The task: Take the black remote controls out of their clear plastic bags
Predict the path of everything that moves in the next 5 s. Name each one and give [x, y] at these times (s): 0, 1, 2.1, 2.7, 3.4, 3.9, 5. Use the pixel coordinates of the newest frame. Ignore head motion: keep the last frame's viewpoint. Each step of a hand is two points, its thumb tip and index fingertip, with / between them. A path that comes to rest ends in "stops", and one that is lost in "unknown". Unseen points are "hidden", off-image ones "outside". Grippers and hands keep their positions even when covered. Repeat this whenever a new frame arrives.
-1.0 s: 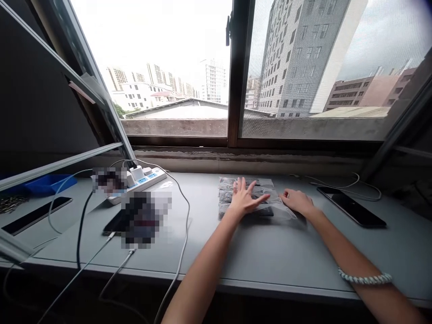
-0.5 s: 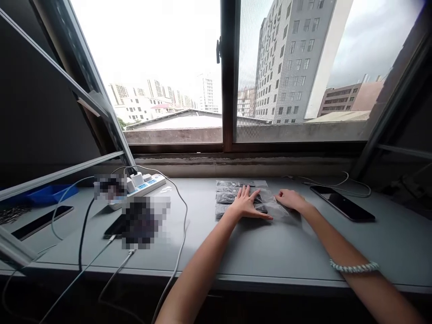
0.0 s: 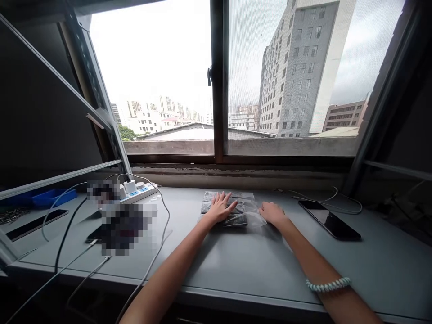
left hand: [238, 203]/[232, 194] [235, 204]/[231, 198] [251, 226]/[243, 202] [250, 235]/[242, 202] unknown

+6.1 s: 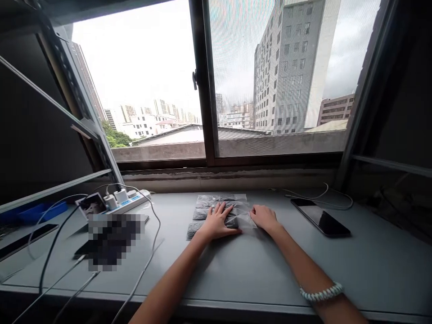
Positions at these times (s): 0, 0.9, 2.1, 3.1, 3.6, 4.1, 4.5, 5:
black remote control: [213, 229] [213, 229] [213, 229] [211, 220] [191, 226] [187, 227] [199, 225] [207, 223]
black remote control: [215, 215] [215, 215] [215, 215] [206, 210] [182, 218] [177, 216] [180, 214] [180, 214]
clear plastic bag: [225, 228] [225, 228] [225, 228] [218, 217] [198, 221] [191, 221] [207, 222] [217, 219]
clear plastic bag: [222, 214] [222, 214] [222, 214] [212, 207] [188, 215] [182, 212] stops
black remote in clear bag: [220, 205] [220, 205] [220, 205] [208, 202] [182, 209] [174, 208] stops
black remote in clear bag: [221, 199] [221, 199] [221, 199] [206, 197] [179, 204] [170, 204] stops
right hand: [252, 212]/[253, 216] [253, 212]/[256, 217] [252, 212]/[255, 215] [252, 214]/[254, 217] [253, 216]/[257, 220] [253, 215]/[255, 219] [249, 213]/[253, 217] [249, 199]/[251, 207]

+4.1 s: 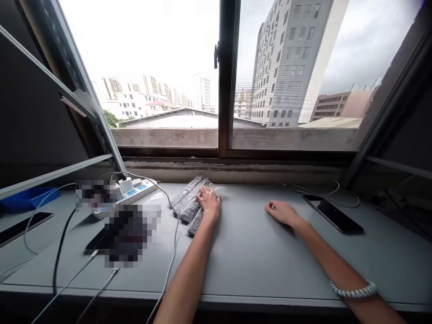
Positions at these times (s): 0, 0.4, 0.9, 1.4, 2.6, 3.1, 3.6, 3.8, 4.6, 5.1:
black remote control: [200, 219] [216, 218] [224, 216] [226, 205] [234, 205] [240, 203] [262, 199] [275, 197] [283, 189] [273, 196]
clear plastic bag: [205, 213] [225, 215] [234, 212] [236, 202] [244, 204] [240, 203] [239, 207] [239, 210] stops
left hand: [218, 196]/[212, 190] [245, 205]/[245, 207] [246, 213]/[237, 207] [246, 205]/[240, 195] [253, 211]/[252, 200] [246, 208]/[246, 196] [249, 213]/[244, 201] [253, 211]/[245, 200] [260, 217]/[246, 196] [258, 217]/[240, 200]
right hand: [268, 208]/[270, 213] [265, 207]/[268, 211] [268, 193]/[269, 201] [259, 196]/[257, 201] [257, 203]/[253, 207] [263, 200]/[259, 202] [279, 189]/[277, 192] [294, 187]/[290, 190] [286, 190]/[288, 182] [271, 202]/[273, 195]

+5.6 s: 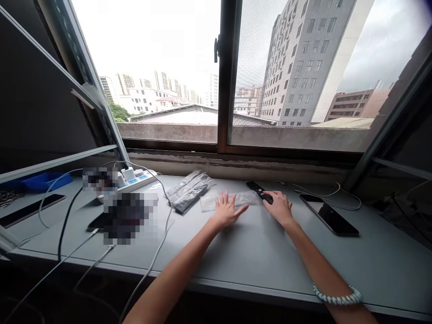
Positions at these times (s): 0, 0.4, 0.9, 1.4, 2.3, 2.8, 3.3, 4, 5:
black remote control: [192, 197] [191, 201] [189, 197] [226, 196] [221, 214] [223, 211] [225, 211] [227, 204] [218, 207]
clear plastic bag: [195, 194] [195, 196] [194, 192] [237, 196] [232, 214] [235, 211] [236, 212] [236, 202] [227, 204]
left hand: [245, 206]/[234, 194] [201, 192]/[193, 184] [200, 191]/[196, 181] [233, 200]/[242, 186] [233, 214]/[238, 208] [233, 216]/[237, 208] [238, 217]/[238, 208] [250, 207]/[241, 201] [238, 204]/[235, 193]
right hand: [266, 201]/[263, 194] [253, 201]/[247, 198] [247, 208]/[243, 204] [240, 215]/[238, 211] [261, 200]/[258, 194] [266, 199]/[262, 193] [268, 196]/[264, 190] [265, 189]/[261, 188] [257, 190]/[253, 195]

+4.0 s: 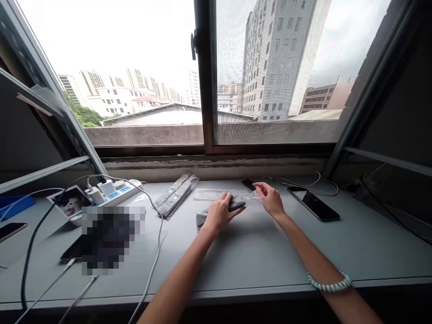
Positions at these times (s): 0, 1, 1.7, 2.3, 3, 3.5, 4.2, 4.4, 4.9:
black remote control: [221, 210] [212, 213] [212, 204] [216, 210] [217, 206] [220, 213] [221, 203] [229, 193] [241, 190]
clear plastic bag: [229, 206] [221, 209] [220, 200] [224, 207] [225, 204] [227, 211] [227, 202] [222, 194] [220, 195]
left hand: [244, 209]/[234, 204] [232, 207]/[228, 196] [233, 200]/[229, 186] [239, 209]/[236, 194] [237, 204]/[239, 190] [242, 213]/[242, 199] [239, 206]/[240, 192] [231, 199]/[233, 185] [232, 199]/[229, 184]
right hand: [256, 188]/[252, 187] [249, 191]/[246, 195] [248, 190]/[241, 192] [247, 195]/[244, 200] [246, 194]/[242, 199] [244, 201]/[243, 204] [247, 197]/[244, 199] [253, 190]/[250, 190] [260, 181]/[259, 188]

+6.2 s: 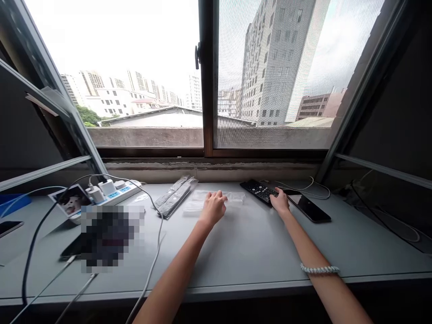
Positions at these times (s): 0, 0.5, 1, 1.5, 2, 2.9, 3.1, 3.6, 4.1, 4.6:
clear plastic bag: [218, 195] [218, 195] [218, 195] [218, 196] [216, 200] [220, 198] [222, 196] [228, 193] [225, 195] [225, 195]
clear plastic bag: [213, 207] [216, 198] [220, 200] [222, 199] [223, 202] [222, 199] [223, 198] [227, 195] [225, 198] [225, 198]
left hand: [222, 203]/[227, 202] [225, 202]/[227, 194] [228, 207]/[227, 205] [220, 204]/[221, 200] [226, 207]/[227, 210] [223, 204]/[224, 200] [218, 199]/[220, 198] [216, 199]/[217, 199] [192, 198]/[185, 190] [188, 202]/[188, 194]
right hand: [271, 195]/[273, 189] [259, 190]/[255, 189] [244, 206]/[242, 204] [249, 200]/[246, 196] [257, 201]/[259, 192] [263, 199]/[263, 195] [262, 195]/[260, 193] [258, 190]/[254, 187] [259, 193]/[255, 191] [259, 196]/[257, 194]

